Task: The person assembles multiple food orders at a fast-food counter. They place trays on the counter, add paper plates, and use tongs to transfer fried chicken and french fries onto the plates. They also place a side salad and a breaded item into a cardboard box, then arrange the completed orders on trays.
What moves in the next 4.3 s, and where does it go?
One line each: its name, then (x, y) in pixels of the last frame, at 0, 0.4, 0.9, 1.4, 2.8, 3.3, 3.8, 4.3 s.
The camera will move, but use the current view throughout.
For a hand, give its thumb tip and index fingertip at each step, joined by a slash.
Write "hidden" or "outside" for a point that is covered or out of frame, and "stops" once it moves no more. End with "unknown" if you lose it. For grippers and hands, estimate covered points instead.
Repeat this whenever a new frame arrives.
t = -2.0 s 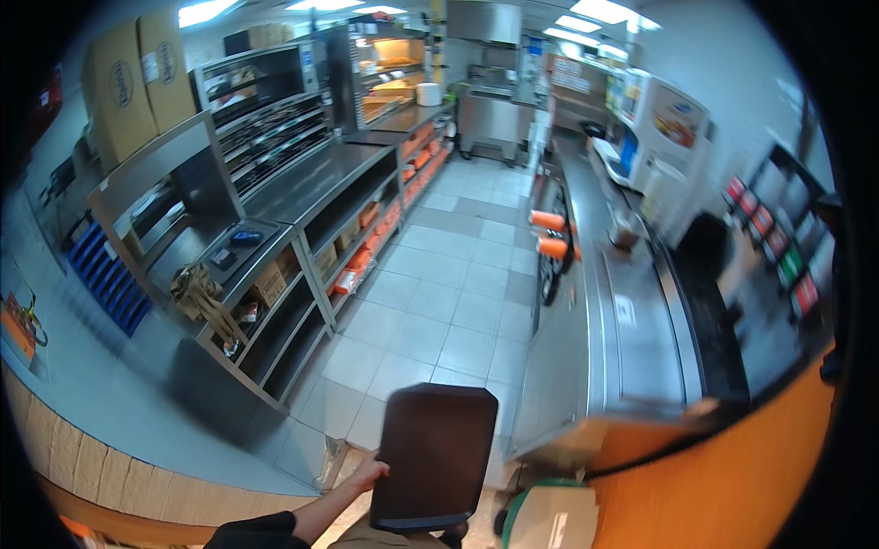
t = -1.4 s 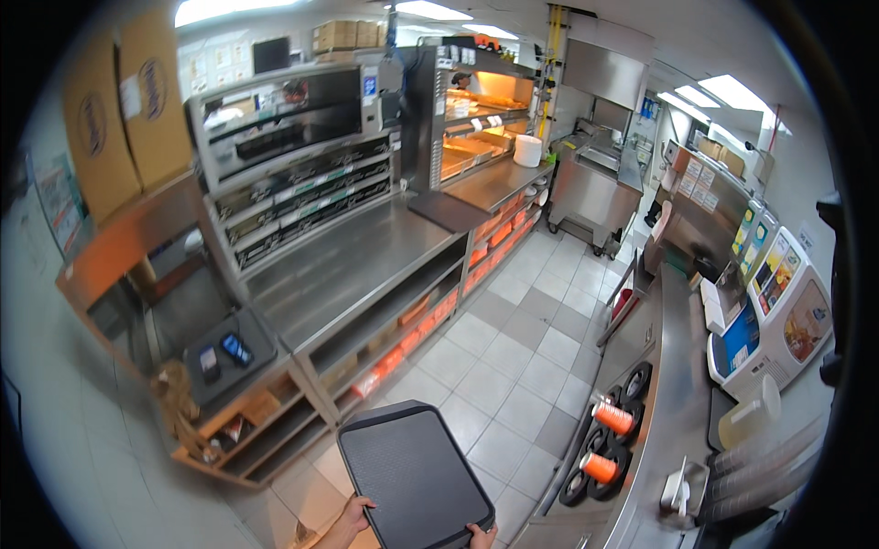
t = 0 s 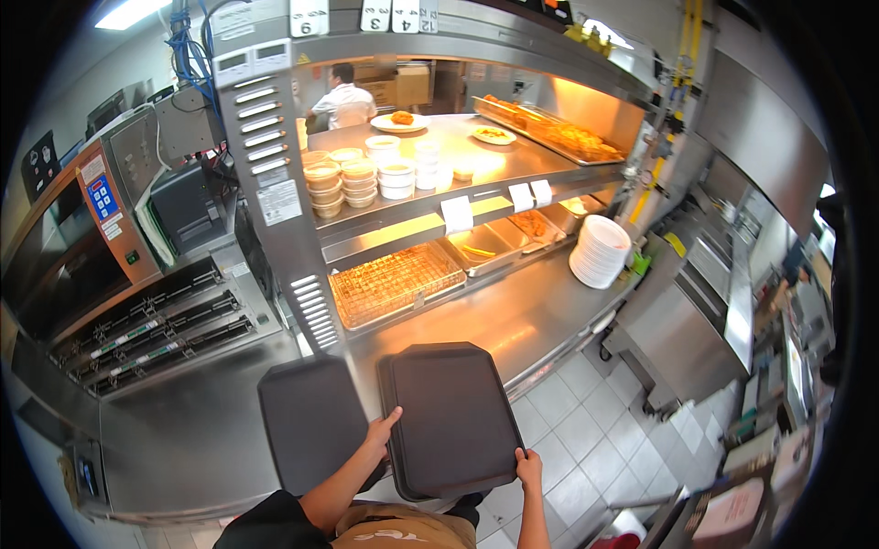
dark serving tray: (446, 420) (403, 396) (400, 394) (425, 371) stops
dark serving tray: hidden (461, 375) (474, 367) (487, 354) (498, 337) stops
stack of dark serving trays: (452, 420) (478, 358) (550, 329) (553, 313) (559, 299) stops
white paper order ticket: (457, 214) (457, 214) (457, 214) (457, 214) (457, 214) (492, 293) (585, 223) (567, 194)
left hand: (399, 409)/(398, 416) (350, 397)/(353, 404) (349, 415)/(335, 412) (476, 374)/(445, 375) (387, 424)/(363, 421) (467, 342)/(458, 337) (562, 230)/(559, 224) (567, 216)/(571, 208)
right hand: (516, 448)/(519, 457) (535, 377)/(531, 387) (604, 333)/(598, 341) (602, 321)/(603, 320) (463, 274)/(469, 264) (488, 314)/(491, 309) (585, 245)/(590, 241) (569, 211)/(557, 193)

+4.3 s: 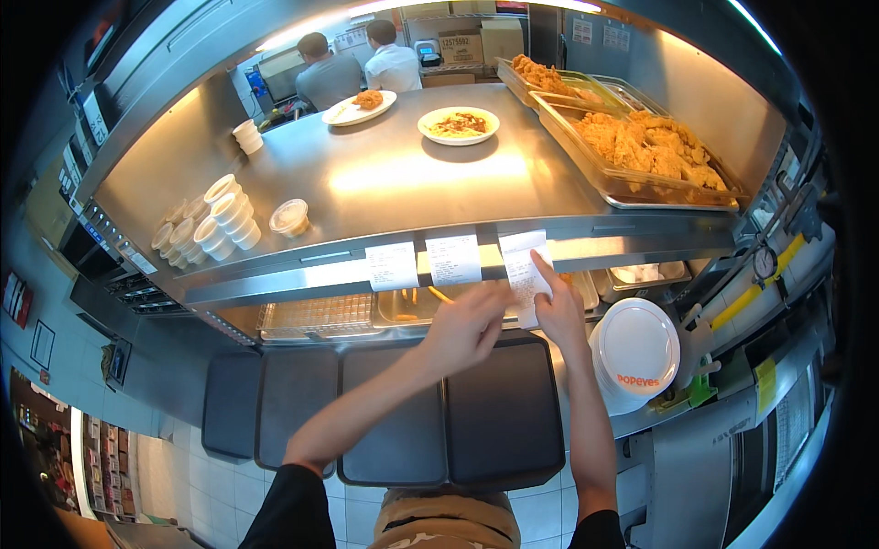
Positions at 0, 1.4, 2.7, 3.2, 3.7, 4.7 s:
white paper order ticket: (527, 272) (512, 256) stops
white Popeyes plate: hidden hidden hidden (642, 345) (523, 441) (363, 382)
left hand: (496, 321)/(510, 307) (333, 436)/(336, 419) (349, 435)/(345, 414) (439, 449)/(436, 430) (491, 458)/(499, 453) (380, 464)/(376, 450)
right hand: (545, 298)/(536, 254) (520, 133)/(518, 141) (624, 418)/(628, 420) (671, 377)/(676, 368) (583, 465)/(589, 444) (550, 494)/(581, 478)

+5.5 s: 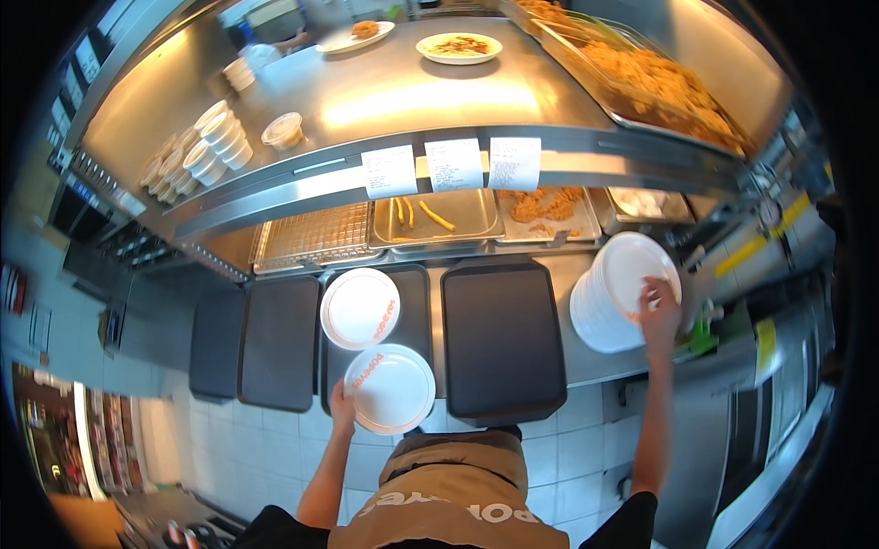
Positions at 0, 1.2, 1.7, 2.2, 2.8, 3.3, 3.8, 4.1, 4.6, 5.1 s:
white wrapped rice portion: hidden hidden hidden (701, 333) (356, 382) (356, 294) (361, 291) (371, 311) (397, 355) (397, 355)
white wrapped rice portion: hidden hidden hidden (703, 302) (416, 377) (421, 388) (409, 376) (409, 376) (409, 376) (408, 368)
metal tongs with black handles: hidden hidden hidden hidden hidden hidden hidden (664, 307) (686, 371) (345, 396)
left hand: (352, 395)/(345, 378) (455, 203)/(433, 202) (460, 205)/(429, 208) (541, 343)/(540, 332) (354, 359)/(368, 358) (377, 297)/(368, 285) (368, 291)/(365, 278) (368, 286)/(360, 269) (523, 379)/(521, 361) (371, 406)/(375, 403)
right hand: (643, 293)/(644, 282) (646, 202)/(649, 195) (663, 192)/(656, 194) (705, 311)/(704, 282) (407, 382)/(405, 374) (417, 400)/(415, 391) (627, 400)/(631, 393) (660, 344)/(663, 336) (673, 411)/(680, 404) (413, 364)/(420, 359)

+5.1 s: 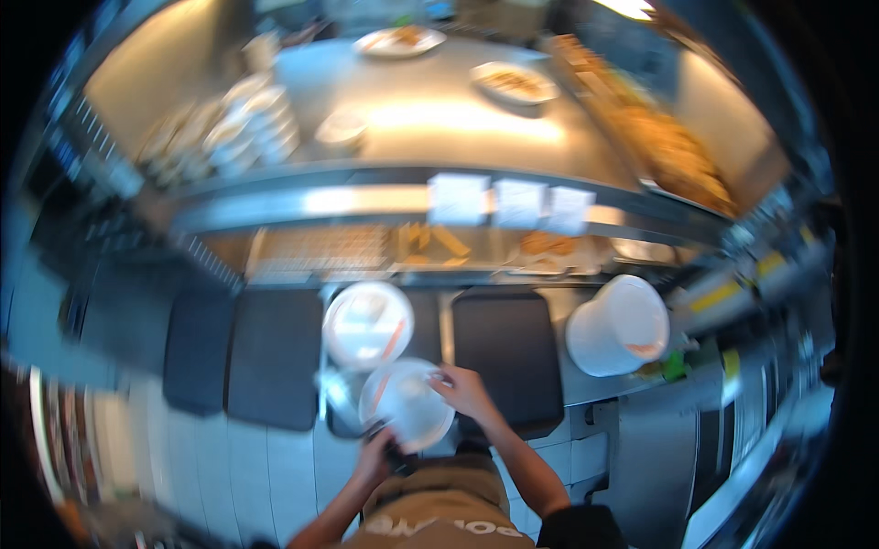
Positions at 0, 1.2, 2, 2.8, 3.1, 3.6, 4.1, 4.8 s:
white Popeyes plate: (408, 405) (666, 356) (705, 304) (708, 302) (708, 301) (703, 301) (706, 308) (700, 317)
white wrapped rice portion: (416, 388) (659, 328) (698, 284) (703, 283) (704, 282) (701, 280) (705, 288) (700, 296)
metal tongs with black handles: (360, 419) (679, 165) (715, 169) (715, 172) (734, 163) (741, 202) (715, 156) (710, 152)
fried chicken tender: hidden hidden (728, 181) (724, 292) (721, 287) (715, 286) (718, 295) (708, 300)
fried chicken tender: hidden hidden hidden (733, 194) (750, 197) (734, 310) (736, 315) (728, 320)
left hand: (390, 429)/(391, 425) (669, 187)/(660, 157) (713, 179)/(704, 155) (707, 161)/(713, 153) (727, 163)/(729, 147) (737, 220)/(743, 204) (708, 155)/(707, 145) (710, 136)/(716, 135)
right hand: (431, 387)/(434, 382) (696, 372)/(687, 352) (724, 330)/(717, 315) (725, 327)/(719, 314) (724, 327)/(717, 313) (718, 328)/(712, 314) (719, 336)/(713, 322) (711, 341)/(707, 326)

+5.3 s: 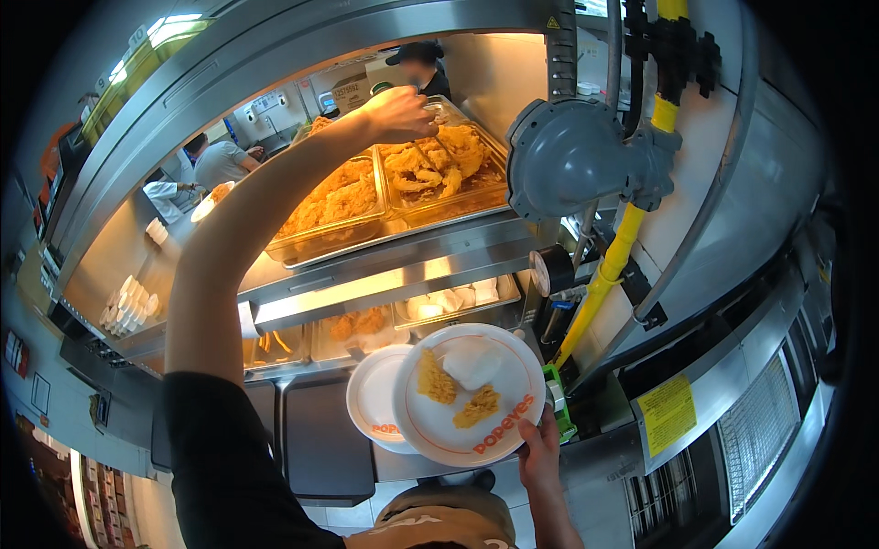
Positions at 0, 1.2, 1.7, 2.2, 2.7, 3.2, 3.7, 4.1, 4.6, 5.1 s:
white Popeyes plate: (253, 455) (253, 455) (249, 461) (251, 458) (252, 462) (257, 467) (272, 472) (277, 476) (316, 455) (450, 429)
white Popeyes plate: (470, 394) (316, 430) (239, 432) (234, 409) stops
white wrapped rice portion: (250, 449) (250, 449) (250, 449) (250, 449) (250, 449) (250, 449) (269, 459) (271, 462) (314, 444) (470, 410)
white wrapped rice portion: (472, 364) (316, 406) (239, 415) (231, 397) stops
metal tongs with black handles: (431, 126) (226, 446) (212, 439) (208, 468) (224, 414) (230, 416) (213, 426) (208, 432) (186, 380) (409, 161)
fried chicken tender: (435, 379) (299, 418) (233, 425) (229, 408) (229, 409) (229, 409) (229, 409) (229, 409) hidden hidden
fried chicken tender: (477, 406) (329, 417) (245, 421) (237, 398) (236, 397) (235, 400) (236, 423) (236, 423) hidden hidden
fried chicken tender: (439, 145) (319, 446) (250, 440) (243, 416) (243, 418) (243, 418) (243, 418) (243, 418) hidden hidden
left hand: (415, 129)/(425, 124) (216, 471)/(210, 438) (220, 451)/(223, 449) (213, 475)/(216, 474) (221, 431)/(214, 418) (228, 428)/(224, 419) (210, 440)/(206, 430) (208, 448)/(202, 438) (172, 419)/(182, 384) (391, 181)/(375, 168)
right hand: (523, 422)/(529, 397) (380, 439)/(383, 422) (283, 432)/(283, 424) (264, 406)/(267, 400) (282, 443)/(286, 432) (293, 455)/(295, 451) (321, 467)/(322, 464) (334, 482)/(334, 479) (393, 479)/(403, 466) (521, 445)/(532, 420)

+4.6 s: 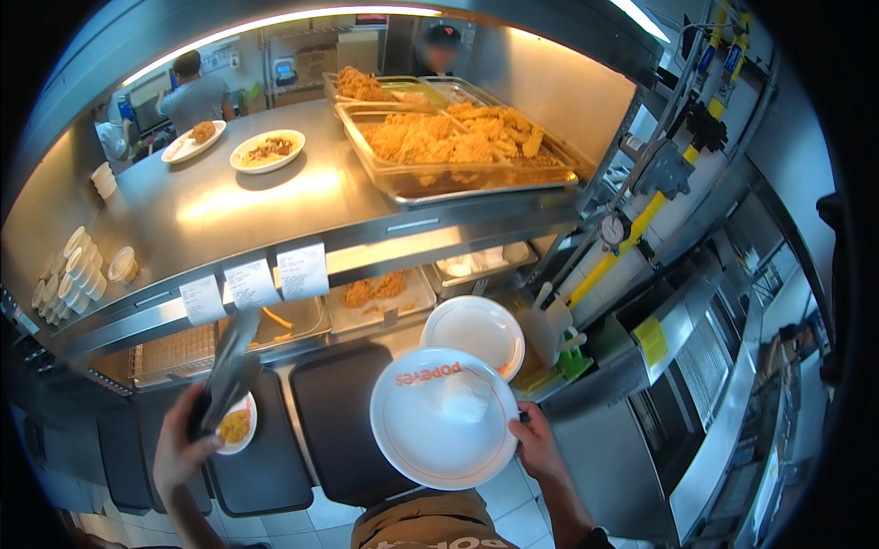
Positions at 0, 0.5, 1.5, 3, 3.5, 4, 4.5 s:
white Popeyes plate: (445, 419) (567, 350) (560, 299) (559, 292) (570, 302) stops
white wrapped rice portion: (463, 401) (581, 330) (567, 280) (565, 277) (580, 288) stops
metal tongs with black handles: (227, 371) (509, 130) (539, 271) (514, 211) (488, 131) (484, 121) (508, 135)
fried chicken tender: hidden (546, 143) (606, 269) (538, 311) (551, 322) stops
left hand: (226, 443)/(207, 381) (499, 142)/(478, 126) (515, 266)/(514, 248) (503, 225)/(505, 196) (469, 125)/(469, 118) (470, 126)/(457, 110) (489, 140)/(485, 120)
right hand: (512, 419)/(511, 406) (591, 363)/(589, 345) (577, 314)/(573, 298) (576, 308)/(572, 294) (586, 323)/(583, 307) stops

